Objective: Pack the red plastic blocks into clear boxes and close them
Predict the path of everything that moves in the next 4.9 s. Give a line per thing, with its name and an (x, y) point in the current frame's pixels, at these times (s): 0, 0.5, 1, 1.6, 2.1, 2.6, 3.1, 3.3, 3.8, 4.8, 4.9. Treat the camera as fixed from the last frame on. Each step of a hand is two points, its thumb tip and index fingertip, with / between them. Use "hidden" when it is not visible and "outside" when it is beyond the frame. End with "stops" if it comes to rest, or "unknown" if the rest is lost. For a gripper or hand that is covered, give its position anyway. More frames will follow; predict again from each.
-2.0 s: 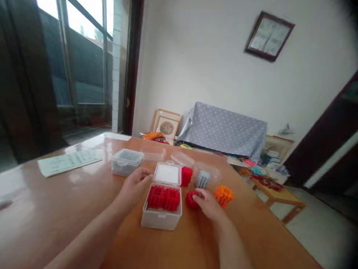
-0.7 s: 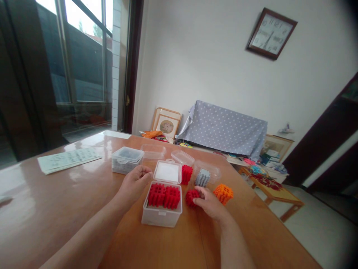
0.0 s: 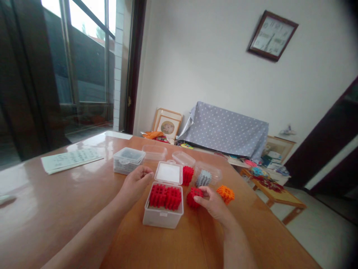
flat red plastic block: (196, 194) (196, 189) (170, 198) (170, 208) (171, 210) (172, 212) stops
left hand: (154, 174)/(152, 175) (154, 174)/(153, 175) (162, 189)/(164, 189) (161, 202)/(166, 207) (162, 206)/(166, 214) (163, 209)/(167, 219) (163, 209)/(166, 217) stops
right hand: (196, 197)/(198, 190) (202, 187)/(203, 183) (180, 200)/(179, 198) (181, 208)/(177, 209) (181, 206)/(178, 209) (183, 207)/(178, 215) (203, 189)/(198, 190) (202, 194)/(201, 189) (195, 198)/(196, 197) (199, 192)/(202, 195) (200, 191)/(203, 196)

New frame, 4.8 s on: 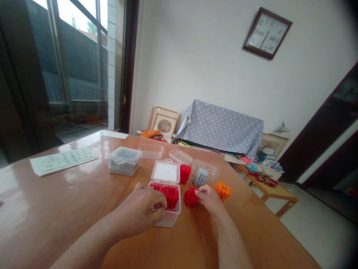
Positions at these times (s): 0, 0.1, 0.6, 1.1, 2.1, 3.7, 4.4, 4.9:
flat red plastic block: (191, 195) (193, 193) (180, 195) (169, 206) (171, 209) (171, 209) hidden hidden
flat red plastic block: hidden hidden hidden hidden (190, 197) hidden (182, 192) (170, 203)
right hand: (196, 190)/(199, 193) (197, 189)/(200, 194) (188, 193)/(189, 196) (177, 205)/(177, 208) (199, 189)/(199, 191) unknown

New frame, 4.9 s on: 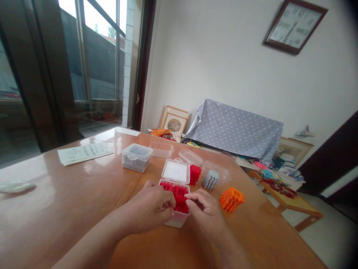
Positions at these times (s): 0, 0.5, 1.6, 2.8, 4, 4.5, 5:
flat red plastic block: hidden hidden (198, 199) (196, 190) (171, 207) (171, 206) (177, 208)
right hand: (189, 201)/(184, 201) (187, 205)/(182, 204) (200, 195)/(204, 199) (206, 188)/(205, 190) (171, 207)/(168, 208) (172, 208)/(167, 211) (198, 191)/(192, 192)

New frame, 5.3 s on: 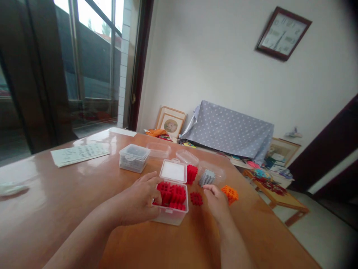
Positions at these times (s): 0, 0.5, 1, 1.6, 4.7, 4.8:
flat red plastic block: (196, 199) (196, 199) (196, 199) (197, 198) (171, 207) (171, 207)
right hand: (206, 189)/(203, 187) (203, 189)/(201, 188) (203, 187)/(201, 188) (201, 192)/(202, 192) (180, 194)/(175, 194) (187, 190)/(182, 189)

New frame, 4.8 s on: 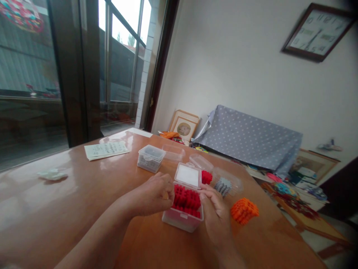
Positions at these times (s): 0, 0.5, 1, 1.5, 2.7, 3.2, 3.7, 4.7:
left hand: (170, 202)/(172, 207) (179, 175)/(178, 172) (174, 166)/(181, 171) (172, 163)/(184, 176) (178, 199)/(182, 186) (182, 196)/(184, 185) (185, 209)/(188, 188) (184, 213)/(190, 192)
right hand: (204, 196)/(198, 194) (214, 188)/(208, 187) (214, 187)/(205, 185) (220, 188)/(202, 184) (200, 198)/(202, 188) (204, 195)/(201, 187) (199, 212)/(199, 187) (189, 220)/(189, 195)

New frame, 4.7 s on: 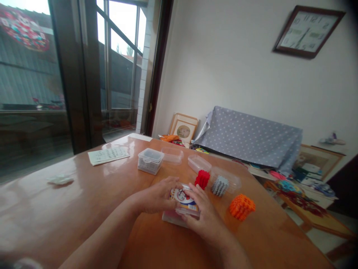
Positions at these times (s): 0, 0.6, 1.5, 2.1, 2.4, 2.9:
clear plastic box with labelled hinged lid: (182, 208) (182, 208) (182, 201) (183, 198) stops
left hand: (179, 208)/(186, 189) (176, 221)/(186, 188) (178, 210)/(187, 187) (178, 206)/(184, 181) stops
right hand: (185, 215)/(185, 192) (188, 219)/(186, 191) (188, 209)/(186, 189) (188, 205)/(187, 188) stops

